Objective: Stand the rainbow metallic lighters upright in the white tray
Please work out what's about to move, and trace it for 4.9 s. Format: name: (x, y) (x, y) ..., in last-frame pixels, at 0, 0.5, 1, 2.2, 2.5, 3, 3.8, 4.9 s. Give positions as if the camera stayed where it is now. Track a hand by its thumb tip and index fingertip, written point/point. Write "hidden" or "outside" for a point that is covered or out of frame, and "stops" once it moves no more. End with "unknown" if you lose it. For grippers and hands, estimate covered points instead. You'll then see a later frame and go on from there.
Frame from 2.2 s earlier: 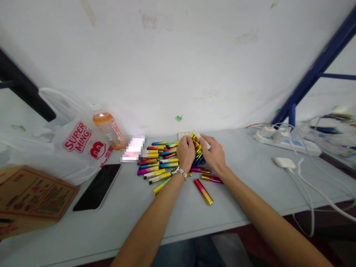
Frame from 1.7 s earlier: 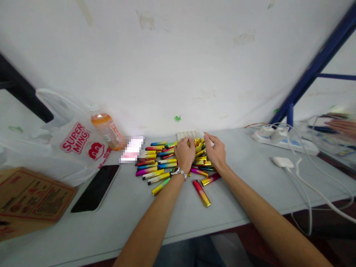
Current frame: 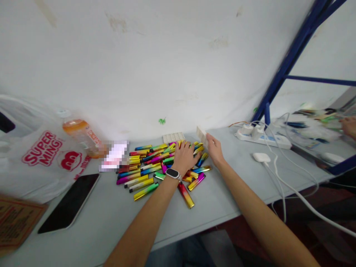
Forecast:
white slotted tray: (202, 137) (176, 139) (139, 139) (139, 143) (141, 142) (142, 144) stops
white slotted tray: (174, 137) (174, 137) (174, 137) (166, 140) stops
bunch of rainbow metallic lighters: (195, 160) (182, 164) stops
blue and gold metallic lighter: hidden hidden hidden hidden hidden hidden (151, 156) (148, 141)
left hand: (200, 152)/(197, 146) (174, 143)/(174, 137) (141, 150)/(141, 145) (139, 155)/(136, 151) (146, 148)/(142, 149) (150, 146)/(145, 150) (130, 144)/(141, 148) (124, 146)/(135, 149)
right hand: (207, 133)/(202, 134) (180, 138)/(176, 138) (145, 135)/(142, 131) (161, 137)/(169, 135) (161, 139)/(168, 140) (162, 142)/(168, 142) (150, 161)/(149, 156) (146, 147)/(147, 146)

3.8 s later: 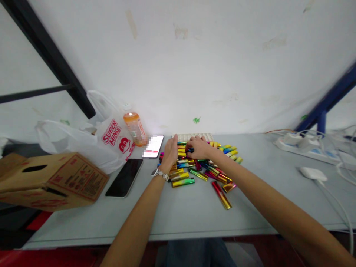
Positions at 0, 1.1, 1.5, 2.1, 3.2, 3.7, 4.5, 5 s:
blue and gold metallic lighter: (190, 150) (190, 135) (196, 138) (206, 144) (205, 145) (201, 142) (189, 130) (190, 130)
left hand: (176, 136)/(182, 141) (174, 137)/(180, 141) (181, 138)/(187, 143) (189, 142)/(194, 148) (188, 142)/(193, 149) (188, 146)/(188, 149) (191, 157)/(190, 153) (192, 156)/(190, 153)
right hand: (189, 154)/(187, 150) (189, 141)/(189, 140) unknown

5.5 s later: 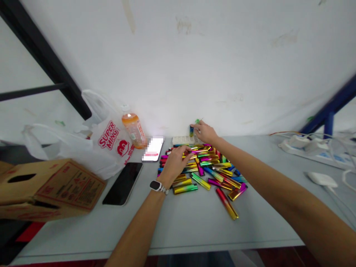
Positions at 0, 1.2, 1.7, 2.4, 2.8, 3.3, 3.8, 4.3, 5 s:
magenta and gold metallic lighter: (187, 152) (187, 155) (188, 156) (188, 157) (190, 156) (193, 151) (192, 134) stops
left hand: (192, 152)/(192, 152) (195, 150)/(191, 161) (193, 154)/(190, 162) (193, 154)/(189, 163) (196, 153)/(193, 162) (192, 152)/(195, 145) (188, 157)/(188, 156) (187, 159)/(186, 156) (192, 150)/(191, 147)
right hand: (195, 129)/(191, 126) (203, 149)/(199, 147) (202, 154)/(196, 152) (201, 155)/(196, 153) (197, 154)/(199, 159) (191, 152)/(191, 153) (193, 131)/(191, 131) (191, 129)/(189, 130) (191, 134)/(189, 125)

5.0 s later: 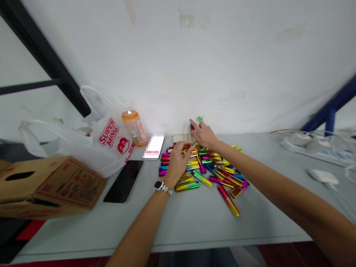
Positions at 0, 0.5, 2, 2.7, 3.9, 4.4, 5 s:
rainbow metallic lighter: (188, 148) (196, 144) (212, 150) hidden (197, 129) stops
rainbow metallic lighter: hidden hidden hidden hidden hidden (191, 157) (196, 143)
left hand: (194, 147)/(193, 145) (196, 147)/(191, 144) (201, 154)/(201, 161) (202, 155)/(200, 162) (198, 165)/(197, 160) (195, 163)/(193, 160) (195, 147)/(194, 141)
right hand: (193, 131)/(191, 122) (199, 146)/(201, 151) (218, 138)/(209, 156) unknown

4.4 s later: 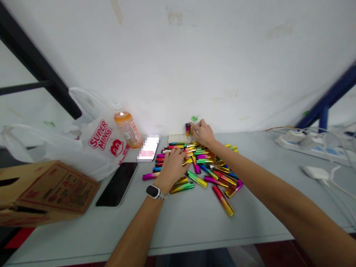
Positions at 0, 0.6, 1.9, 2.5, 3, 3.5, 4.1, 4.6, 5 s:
rainbow metallic lighter: (185, 158) (189, 144) (207, 152) (205, 154) (204, 154) (203, 151) (198, 136) (193, 129) (192, 131)
left hand: (189, 163)/(187, 161) (188, 148)/(188, 141) (195, 156)/(192, 164) (196, 156)/(192, 164) (195, 156)/(193, 164) (194, 155)/(192, 164) (194, 156)/(192, 164) (191, 155)/(188, 164) (183, 158)/(184, 155)
right hand: (193, 130)/(190, 123) (196, 141)/(194, 141) (206, 141)/(203, 156) (208, 141)/(202, 160) (204, 145)/(203, 160) (204, 140)/(195, 153) (195, 130)/(196, 129) (192, 126)/(192, 127) (193, 129)/(191, 126)

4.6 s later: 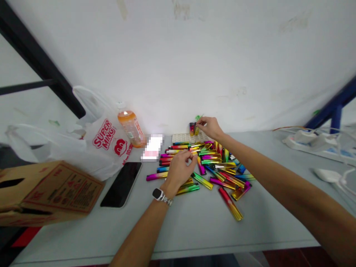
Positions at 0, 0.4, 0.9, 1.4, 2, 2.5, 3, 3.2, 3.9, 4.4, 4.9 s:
red and gold metallic lighter: hidden (190, 156) (191, 153) (195, 147) (193, 159) (194, 159) (193, 158) (192, 159) (192, 149) (186, 127) (187, 130)
left hand: (196, 155)/(193, 165) (188, 158)/(189, 155) (191, 157)/(189, 156) (194, 149)/(194, 151) (199, 156)/(199, 163) (204, 156)/(201, 161) (197, 156)/(198, 164) (198, 156)/(199, 163) (190, 151)/(195, 147) (186, 156)/(186, 154) (188, 157)/(188, 152)
right hand: (197, 126)/(196, 126) (197, 129)/(195, 125) (201, 141)/(197, 139) (200, 151)/(196, 158) (202, 151)/(201, 159) (202, 151)/(205, 161) (204, 149)/(201, 160) (203, 149)/(201, 160) (192, 147)/(192, 148) (186, 126)/(184, 125) (186, 125)/(187, 126)

